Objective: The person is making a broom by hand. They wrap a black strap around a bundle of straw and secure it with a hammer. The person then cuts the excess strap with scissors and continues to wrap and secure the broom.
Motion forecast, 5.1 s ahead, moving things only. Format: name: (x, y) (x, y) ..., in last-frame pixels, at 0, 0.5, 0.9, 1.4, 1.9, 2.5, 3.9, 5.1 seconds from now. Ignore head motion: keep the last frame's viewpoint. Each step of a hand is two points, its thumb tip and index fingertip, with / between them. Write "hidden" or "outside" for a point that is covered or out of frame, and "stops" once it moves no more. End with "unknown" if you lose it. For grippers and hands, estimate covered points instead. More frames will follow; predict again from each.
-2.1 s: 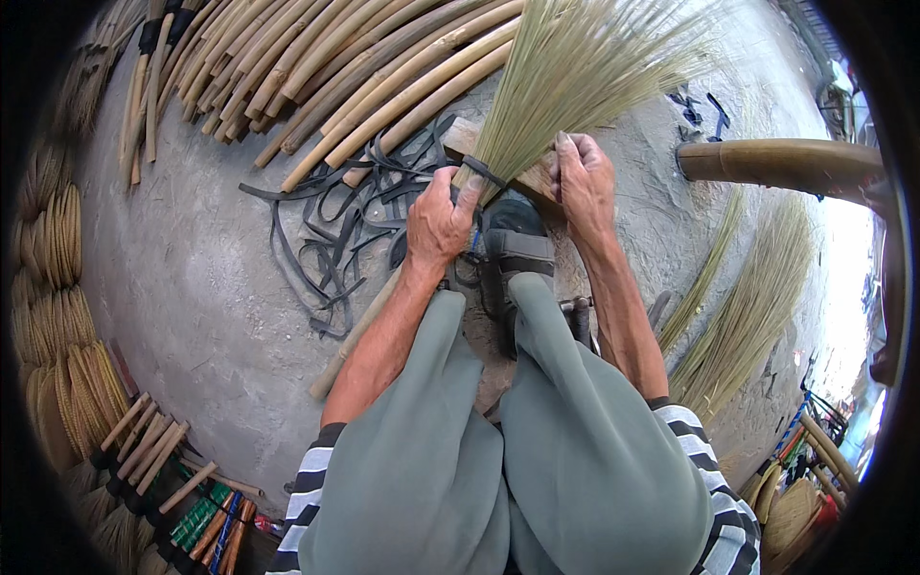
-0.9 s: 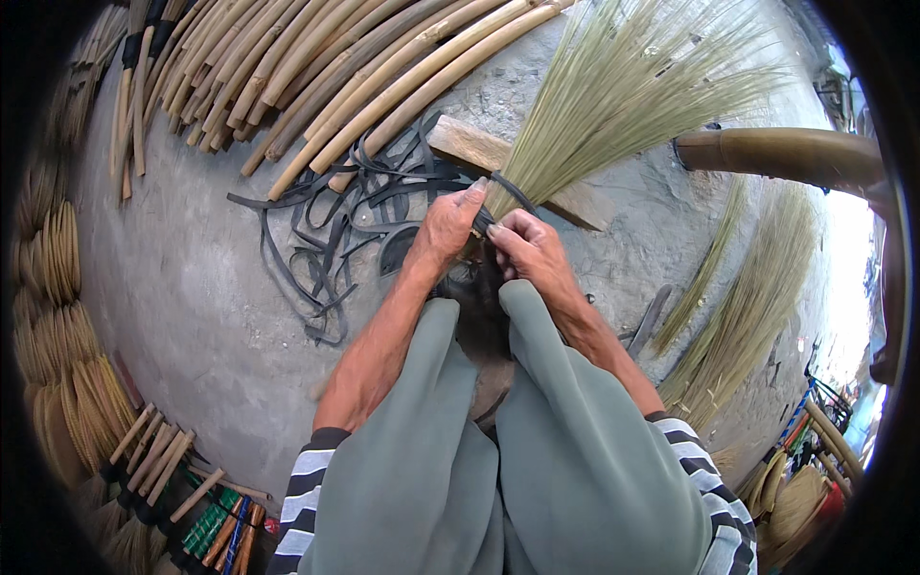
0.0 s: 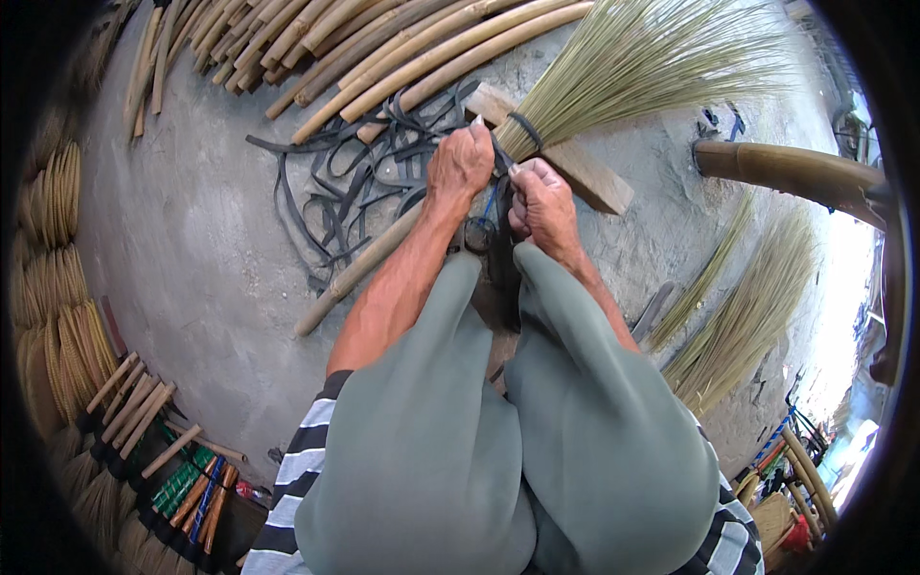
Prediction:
left hand: (476, 118)/(474, 149) (481, 126)/(480, 142) (483, 127)/(482, 140) (486, 129)/(484, 144) (479, 122)/(480, 148) (506, 141)/(479, 129) (498, 140)/(485, 132) (499, 146)/(477, 130)
right hand: (513, 167)/(518, 179) (512, 170)/(520, 176) (503, 184)/(519, 159) (506, 176)/(518, 169) (520, 168)/(519, 185) (507, 166)/(502, 185) (603, 226)/(605, 225) (613, 234)/(616, 228)

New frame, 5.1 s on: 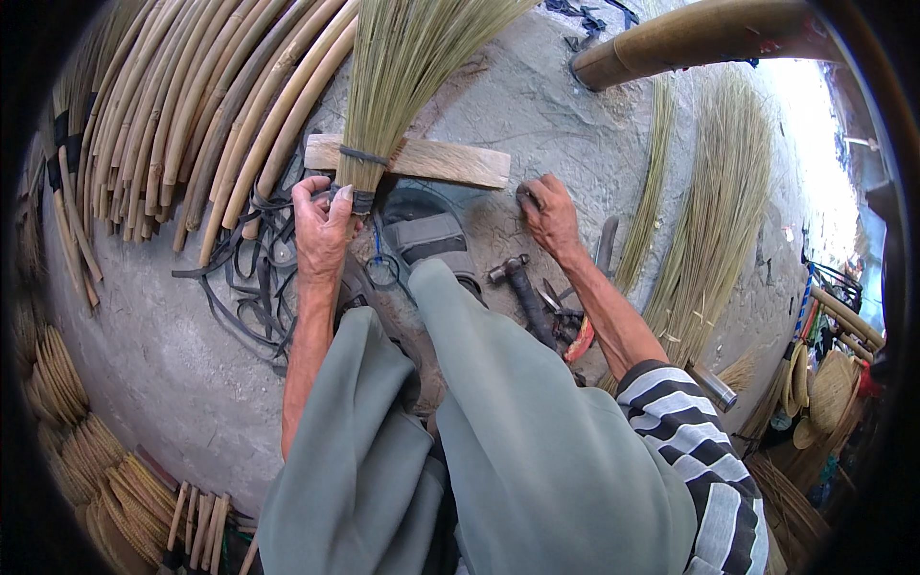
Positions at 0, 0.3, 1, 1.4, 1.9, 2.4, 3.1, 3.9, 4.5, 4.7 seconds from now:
straw broom with bamboo handle: (368, 141) (386, 131) (384, 129) (383, 129) (378, 129) (372, 129) (392, 125) (391, 126) (381, 125) (383, 123)
black rubber strap: (359, 200) (376, 189) (376, 189) (376, 189) (368, 187) (361, 188) (374, 184) (375, 185) (369, 189) (366, 192)
left hand: (349, 188)/(330, 181) (368, 175)/(345, 170) (365, 174)/(343, 172) (360, 175)/(341, 172) (352, 174)/(334, 171) (345, 174)/(329, 171) (367, 174)/(341, 168) (371, 174)/(345, 169) (382, 194)/(366, 179) (381, 191)/(365, 174)
right hand: (524, 199)/(525, 192) (526, 197)/(529, 189) (514, 181)/(519, 177) (509, 181)/(517, 178) (551, 179)/(557, 177) (543, 199)/(542, 193) (387, 183)/(396, 179) (386, 180)/(399, 178) (382, 179)/(394, 170) (382, 181)/(379, 170)

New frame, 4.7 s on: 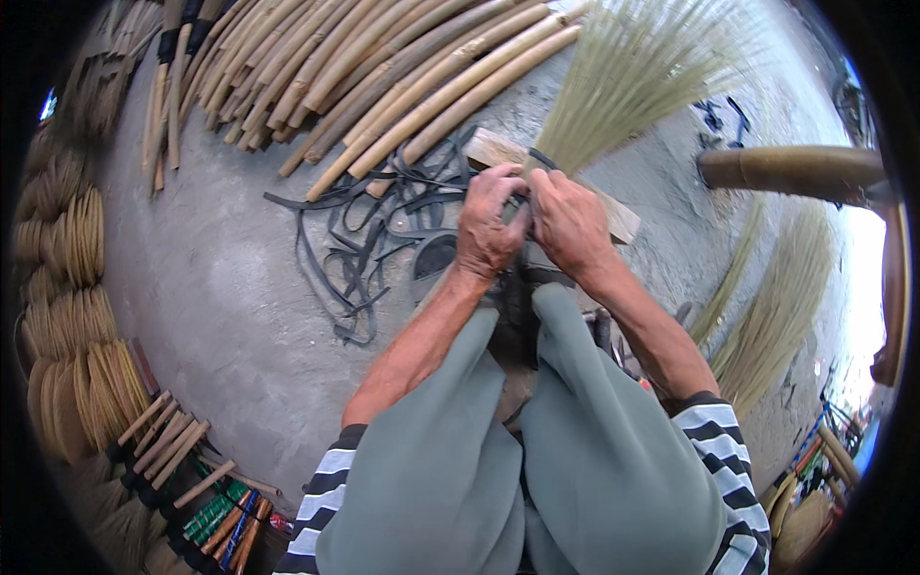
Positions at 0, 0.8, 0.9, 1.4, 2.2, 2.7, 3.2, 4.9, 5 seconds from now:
hammer with black handle: (604, 333) (604, 333) (604, 333) (608, 321) (585, 222) (572, 215) stops
left hand: (530, 206)/(523, 186) (524, 198)/(519, 187) (527, 200)/(522, 189) (529, 196)/(523, 188) (531, 197)/(522, 186) (530, 198)/(520, 186) (540, 210)/(513, 172) (538, 210)/(501, 172) (538, 210)/(501, 173)
right hand: (537, 198)/(537, 188) (578, 240)/(590, 239) (603, 296)/(616, 294) (603, 359)/(617, 351) (587, 258)/(595, 235) (589, 252)/(595, 230) (596, 261)/(602, 229) (577, 251)/(585, 227) (577, 253)/(585, 229)

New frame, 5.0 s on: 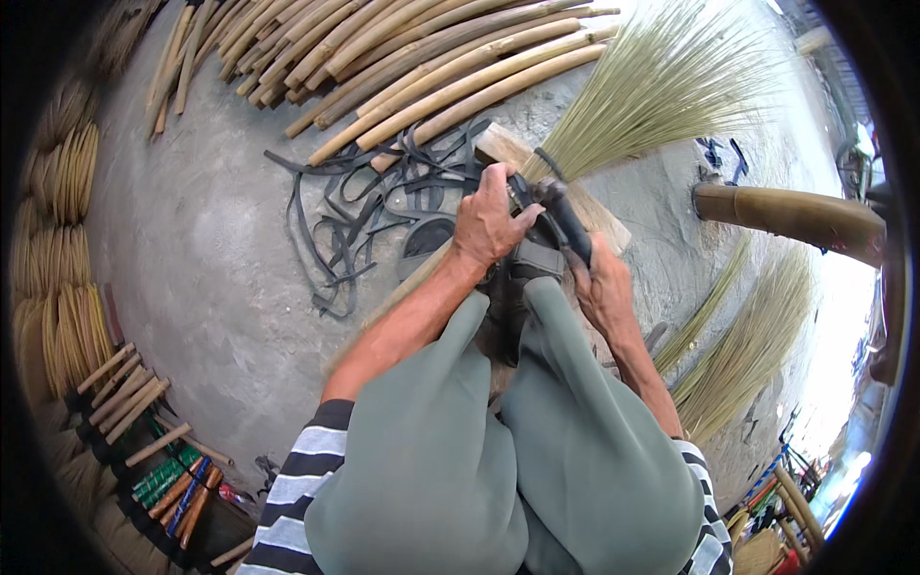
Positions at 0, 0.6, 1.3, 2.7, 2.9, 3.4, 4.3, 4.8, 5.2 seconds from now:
straw broom with bamboo handle: (561, 154) (561, 154) (561, 157) (569, 175) stops
black rubber strap: (520, 190) (520, 190) (519, 189) (527, 204) stops
hammer with black handle: (568, 221) (576, 231) (604, 283) (588, 368) stops
left hand: (536, 209)/(508, 168) (537, 208)/(509, 168) (535, 202)/(500, 163) (546, 217)/(523, 176) stops
right hand: (569, 255)/(580, 233) (572, 256)/(581, 242) (592, 313)/(602, 314) (612, 276)/(617, 272) (612, 271)/(617, 267) (612, 274)/(620, 266) (627, 281)/(627, 283) (608, 280)/(608, 276) (598, 280)/(604, 273)

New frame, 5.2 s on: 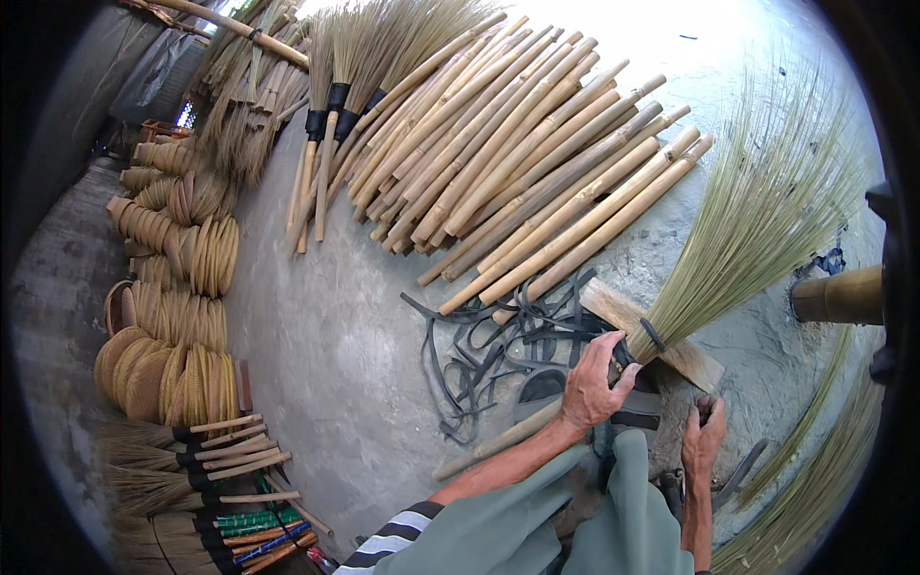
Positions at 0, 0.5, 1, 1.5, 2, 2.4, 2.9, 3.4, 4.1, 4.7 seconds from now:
hammer with black handle: (671, 496) (671, 496) (671, 496) (671, 496) (671, 496) (671, 496) (674, 491) (682, 455) (642, 411) (638, 405)
left hand: (635, 365)/(619, 331) (633, 364)/(620, 330) (635, 366)/(622, 335) (633, 366)/(628, 345) (627, 367)/(629, 346) (634, 363)/(629, 354) (631, 359)/(626, 349) (632, 356)/(627, 347) (632, 358)/(628, 344) (640, 364)/(620, 327)
right hand: (697, 411)/(703, 403) (654, 369)/(668, 357) (643, 365)/(657, 352) (640, 362)/(648, 349) (631, 362)/(636, 353) (682, 439)/(696, 424) (668, 500)/(686, 490) (668, 469)/(689, 447) (654, 416)/(668, 399) (659, 403)/(674, 386)

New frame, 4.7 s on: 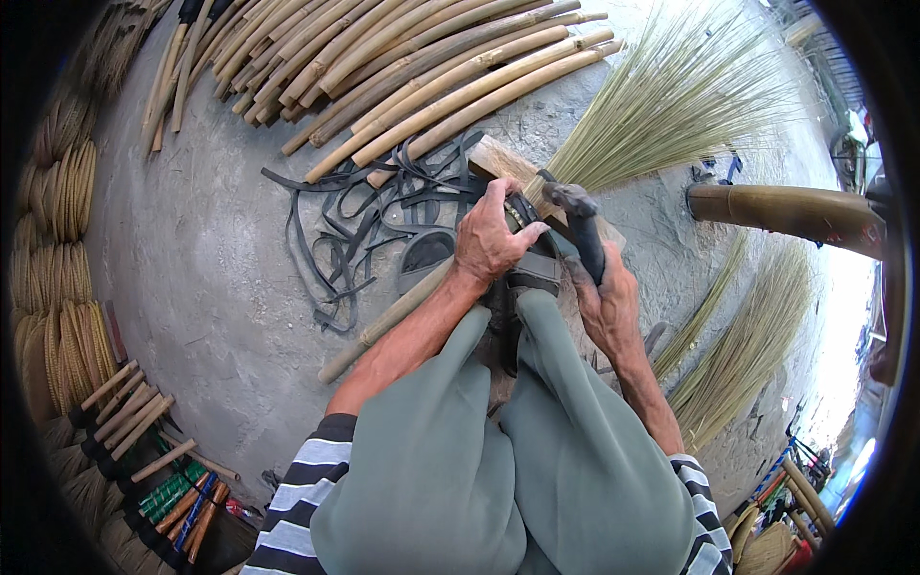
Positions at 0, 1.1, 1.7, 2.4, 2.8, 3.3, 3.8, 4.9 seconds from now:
straw broom with bamboo handle: (561, 174) (560, 173) (561, 174) (555, 187) (546, 191) (549, 187) stops
black rubber strap: (520, 210) (517, 208) (516, 213) (513, 219) (504, 222) (507, 216) stops
hammer with black handle: (585, 234) (563, 227) (555, 224) (605, 382) (620, 393) (620, 393) (620, 393) hidden
left hand: (539, 226)/(517, 187) (538, 224)/(515, 187) (536, 227)/(515, 186) (517, 217)/(501, 206) (522, 235)/(499, 199) stops
right hand: (572, 263)/(585, 246) (560, 260)/(573, 246) (557, 262)/(572, 245) (574, 400)/(580, 397) (613, 342)/(618, 337) (606, 291)/(611, 288) (608, 286)/(611, 286) (584, 258)/(586, 249)

